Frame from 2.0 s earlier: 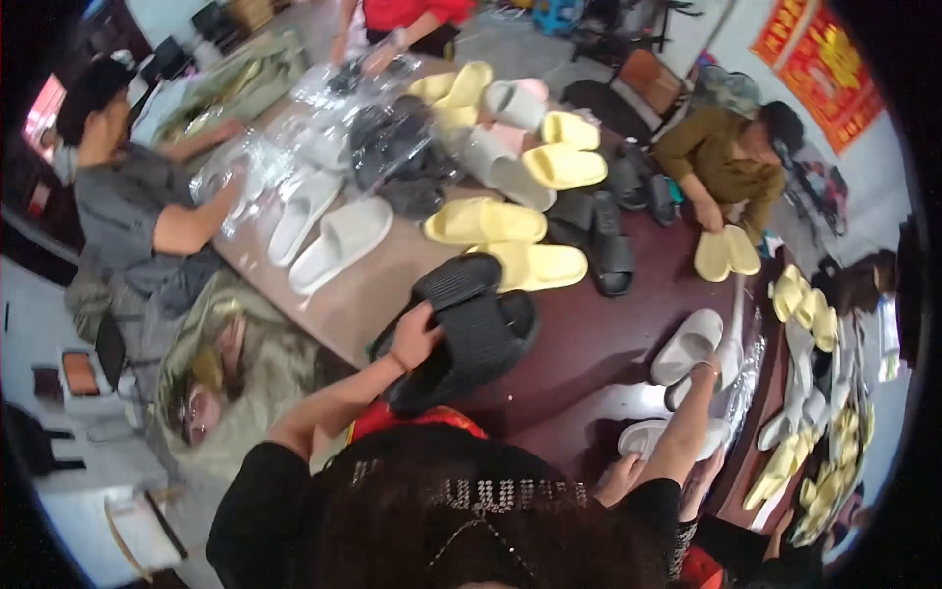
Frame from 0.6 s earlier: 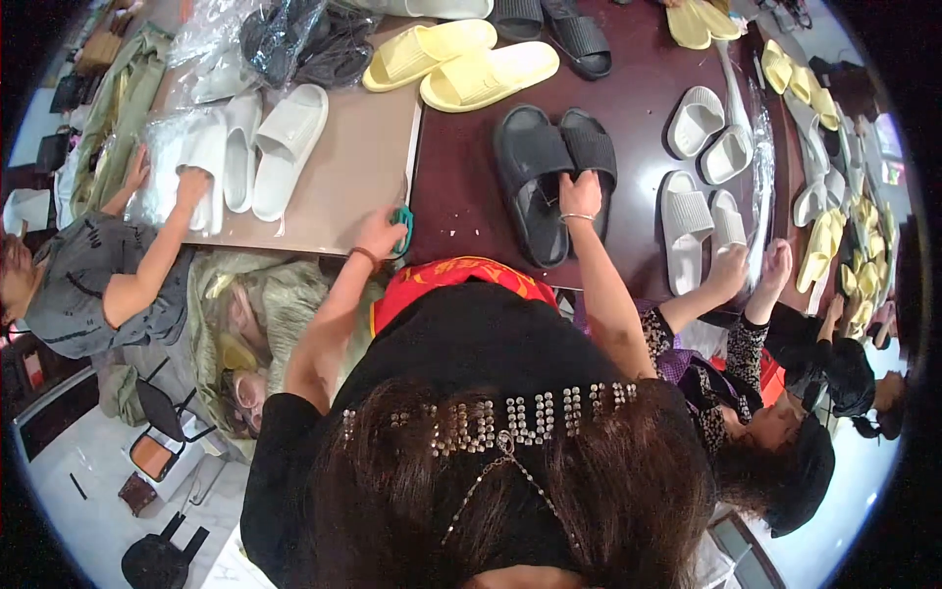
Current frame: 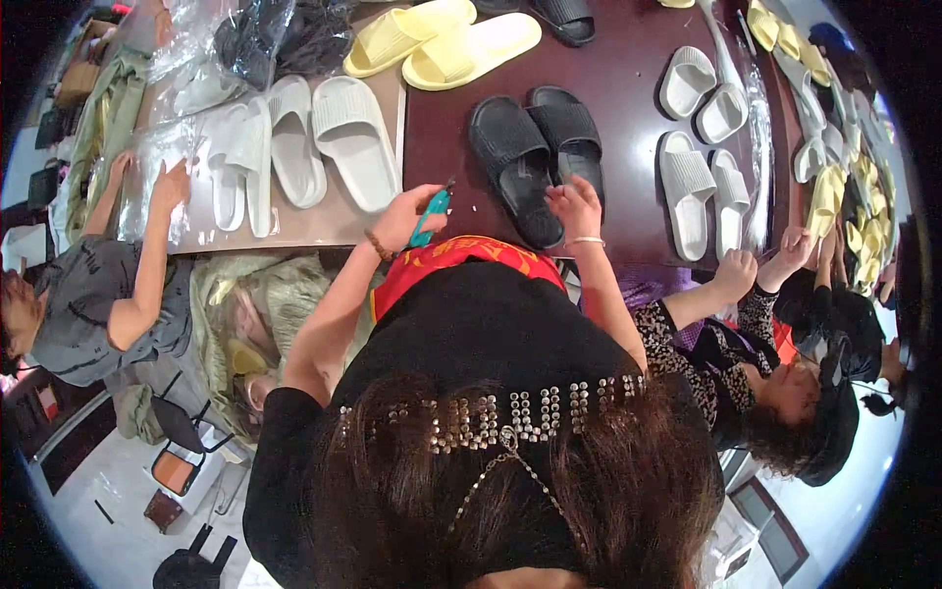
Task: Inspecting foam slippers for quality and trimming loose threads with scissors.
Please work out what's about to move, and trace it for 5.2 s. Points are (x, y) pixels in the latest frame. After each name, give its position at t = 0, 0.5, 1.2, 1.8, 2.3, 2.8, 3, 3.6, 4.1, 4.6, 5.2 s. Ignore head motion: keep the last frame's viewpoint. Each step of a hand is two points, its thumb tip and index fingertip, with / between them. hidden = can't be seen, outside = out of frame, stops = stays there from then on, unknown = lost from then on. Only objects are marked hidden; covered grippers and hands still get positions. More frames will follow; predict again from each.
black foam slipper: (515, 165) (512, 159) (515, 162) (505, 165) (475, 129) (477, 134) (483, 135) (478, 141) (501, 149) stops
black foam slipper: (568, 140) (568, 140) (568, 140) (568, 140) (568, 140) (568, 140) (570, 153) (542, 149) (562, 148) stops
teal-handled scissors: (434, 209) (448, 196) (480, 199) (467, 194) (428, 174) (414, 166) (430, 171) (427, 194) (447, 182) (474, 195) (502, 191)
left hand: (445, 220)/(443, 192) (456, 214)/(457, 180) (481, 217)/(492, 190) (457, 205)/(465, 178) (419, 190)/(433, 162) (424, 183)/(413, 152) (438, 184)/(427, 156) (436, 198)/(429, 174) (454, 189)/(455, 168) (475, 208)/(487, 191) (490, 207)/(506, 184)
right hand: (567, 184)/(568, 174) (544, 162)/(546, 160) (579, 173)/(575, 178) (526, 173)/(520, 177) (510, 171)/(508, 175) (526, 181)/(533, 183) (520, 181)/(527, 182) (499, 176)/(501, 177) (541, 185)/(536, 190) (540, 190)/(537, 196) (540, 195)/(539, 200)

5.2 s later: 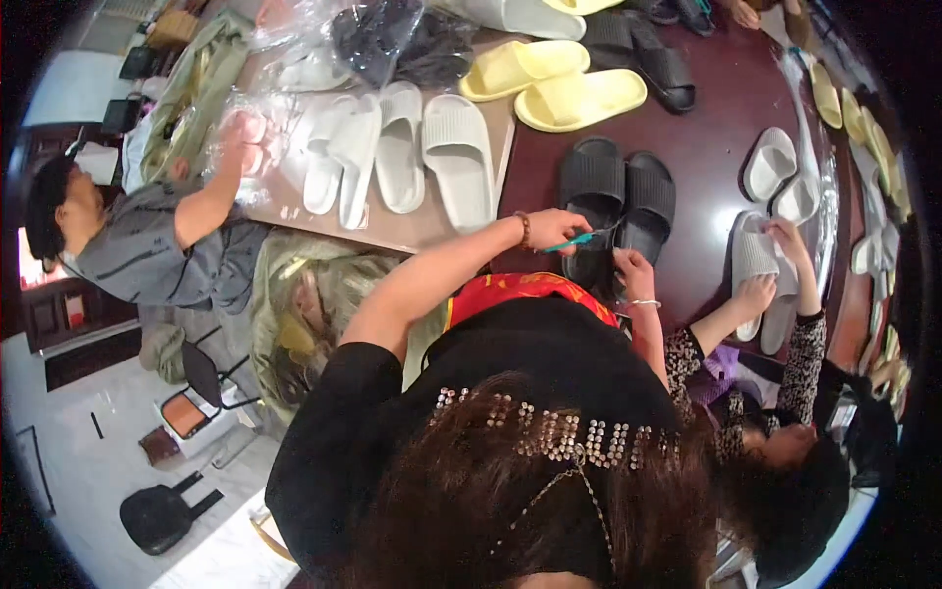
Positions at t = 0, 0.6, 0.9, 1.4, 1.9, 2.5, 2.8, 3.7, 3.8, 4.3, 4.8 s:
black foam slipper: (646, 209) (646, 209) (646, 209) (646, 209) (646, 209) (646, 209) (646, 209) (646, 209) (646, 209) (646, 209) (642, 184)
teal-handled scissors: (583, 239) (551, 235) (525, 230) (520, 220) (500, 220) (460, 201) (456, 206) (457, 146) (458, 149) (459, 230) (507, 220)
left hand: (569, 251)/(587, 232) (547, 250)/(561, 236) (524, 246)/(534, 227) (516, 229)/(519, 204) (504, 226)/(512, 189) (458, 209)/(474, 179) (459, 211)/(466, 186) (469, 159)/(467, 142) (473, 160)/(468, 137) (463, 235)/(466, 211) (498, 224)/(502, 206)
right hand: (615, 249)/(613, 253) (607, 249)/(604, 252) (610, 274)/(607, 278) (495, 298)/(491, 292) (496, 277)/(492, 273) (475, 267)/(474, 267) (449, 258)/(449, 255) (440, 251)/(441, 250) (437, 253)/(439, 250) (602, 239)/(612, 238) (624, 200)/(633, 195)

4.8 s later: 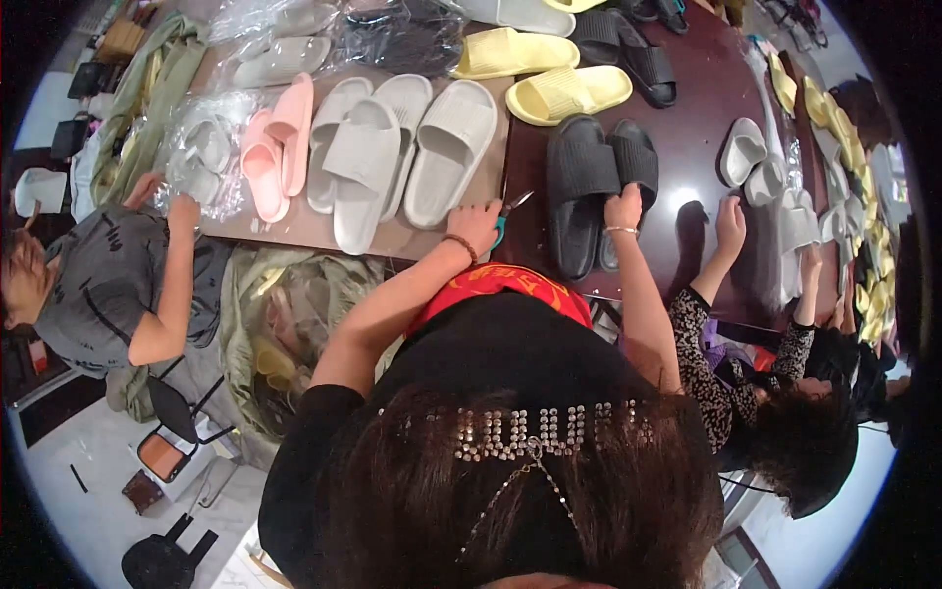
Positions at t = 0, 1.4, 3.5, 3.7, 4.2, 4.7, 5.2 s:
black foam slipper: (578, 188) (718, 168) (752, 228) (725, 208) (732, 233) stops
black foam slipper: (631, 177) (755, 148) (783, 239) (755, 215) (758, 247) stops
teal-handled scissors: (502, 219) (492, 225) hidden (509, 250) (509, 250) (509, 250) (520, 247)
light gray foam slipper: (450, 149) (450, 149) (571, 217) (563, 209) (567, 211) (607, 189) (612, 179)
light gray foam slipper: (402, 130) (402, 130) (526, 138) (522, 129) (519, 143) (552, 174) (557, 181)
left hand: (490, 223)/(493, 205) (496, 230)/(495, 209) (572, 204)/(567, 200) (544, 183)/(549, 170) (497, 162)/(487, 139) (532, 201)/(526, 179) (496, 256)/(509, 227)
right hand: (613, 193)/(621, 187) (749, 157)/(753, 151) (729, 224)/(720, 210) (735, 224)/(762, 232) (589, 222)/(606, 182) (623, 196)/(626, 189) (589, 176)/(600, 174)

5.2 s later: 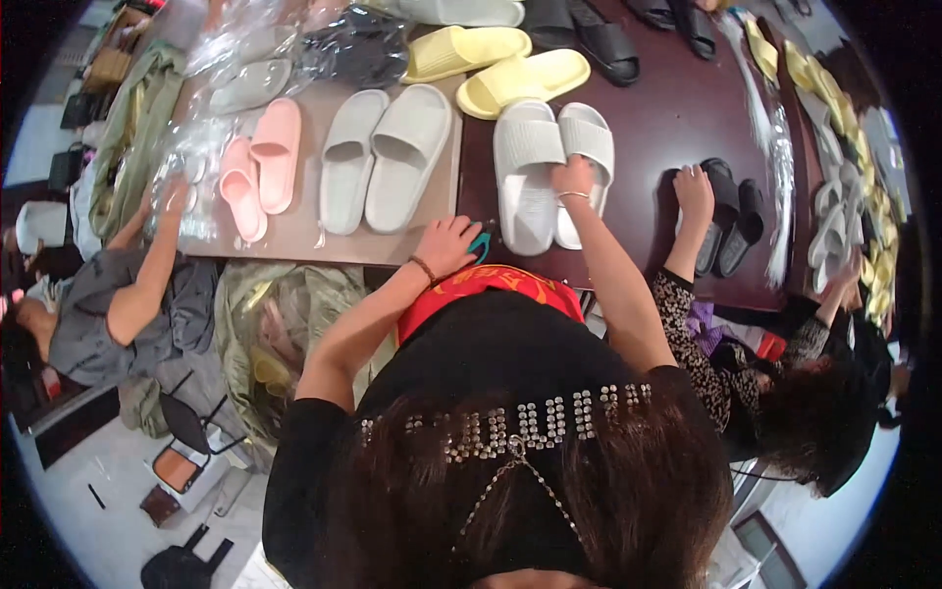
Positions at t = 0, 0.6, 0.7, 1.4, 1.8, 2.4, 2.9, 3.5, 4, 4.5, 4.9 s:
teal-handled scissors: (480, 241) (396, 212) (399, 217) (431, 219) (436, 209) (411, 208) (411, 208) (411, 208) (438, 224) (443, 221) (453, 212)
light gray foam slipper: (584, 165) (564, 172) (562, 172) (562, 170) (558, 168) (576, 172) (587, 180) (588, 183) (592, 205) (585, 192) (584, 190)
light gray foam slipper: (527, 172) (526, 214) (524, 213) (525, 213) (525, 212) (526, 206) (531, 204) stops
left hand: (468, 252)/(478, 222) (395, 232)/(393, 201) (397, 235)/(397, 204) (426, 231)/(424, 209) (435, 221)/(430, 197) (461, 199)/(452, 177) (483, 180)/(480, 163) (404, 238)/(400, 206) (438, 244)/(438, 209) (452, 235)/(449, 214) (463, 225)/(461, 207)
right hand: (559, 165)/(571, 161) (548, 198)/(559, 187) (552, 201)/(565, 189) (563, 215)/(560, 205) (542, 188)/(547, 178) (553, 190)/(566, 191) (552, 195)/(559, 195) (581, 211)/(583, 200) (550, 146)/(543, 142) (573, 129)/(577, 126) (589, 185)/(594, 179)

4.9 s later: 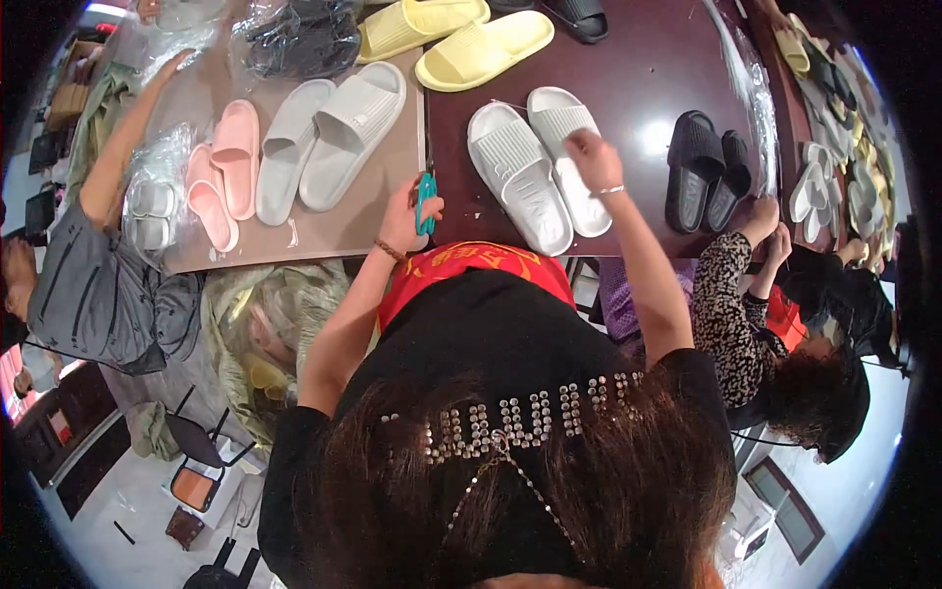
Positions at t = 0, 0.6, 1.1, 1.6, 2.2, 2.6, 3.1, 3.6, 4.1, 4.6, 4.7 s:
teal-handled scissors: (427, 191) (407, 222) (431, 217) (439, 201) (509, 173) (512, 157) (493, 150) (493, 170) (457, 200) (450, 215) (453, 216)
light gray foam slipper: (518, 174) (518, 174) (518, 174) (518, 174) (508, 158) (511, 160) (503, 157) stops
left hand: (440, 203)/(435, 184) (414, 228)/(417, 202) (434, 231)/(433, 204) (449, 222)/(447, 197) (507, 176)/(512, 155) (509, 166)/(512, 142) (487, 163)/(490, 139) (487, 176)/(491, 153) (479, 201)/(468, 173) (459, 233)/(456, 198) (461, 235)/(460, 201)
right hand: (571, 146)/(575, 140) (554, 183)/(561, 171) (557, 182)/(566, 177) (562, 122)/(563, 110) (561, 96)/(565, 92) (557, 101)/(556, 96) (553, 159)/(556, 153) (546, 162)/(542, 151) (555, 170)/(557, 167) (530, 181)/(532, 173) (534, 186)/(536, 176)

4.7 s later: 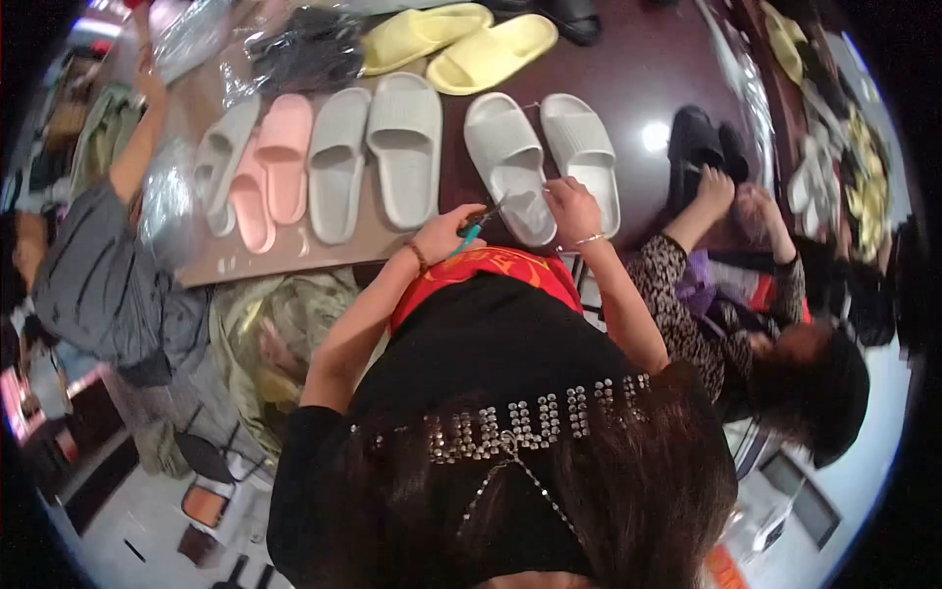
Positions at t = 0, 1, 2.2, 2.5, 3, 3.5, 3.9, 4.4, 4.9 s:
teal-handled scissors: (475, 227) (471, 229) (480, 221) (507, 225) (530, 203) (396, 184) (327, 197) (440, 210) (459, 209)
light gray foam slipper: (581, 158) (581, 158) (581, 158) (581, 158) (581, 158) (581, 158) (581, 158) (593, 167) (609, 154)
light gray foam slipper: (509, 163) (509, 163) (509, 163) (509, 163) (509, 163) (509, 163) (509, 163) (509, 163) (550, 154)
left hand: (482, 245)/(479, 213) (484, 243)/(474, 214) (496, 238)/(489, 209) (509, 240)/(510, 215) (535, 217)/(535, 199) (413, 185)/(408, 165) (337, 210)/(330, 183) (452, 215)/(436, 190) (475, 218)/(461, 194)
right hand: (550, 197)/(552, 188) (568, 133)/(568, 127) (566, 187)/(569, 182) (569, 197)/(571, 193) (573, 206)/(575, 201) (404, 357)/(396, 348) (400, 398)/(396, 388) (573, 191)/(592, 192) (578, 166)/(580, 162)

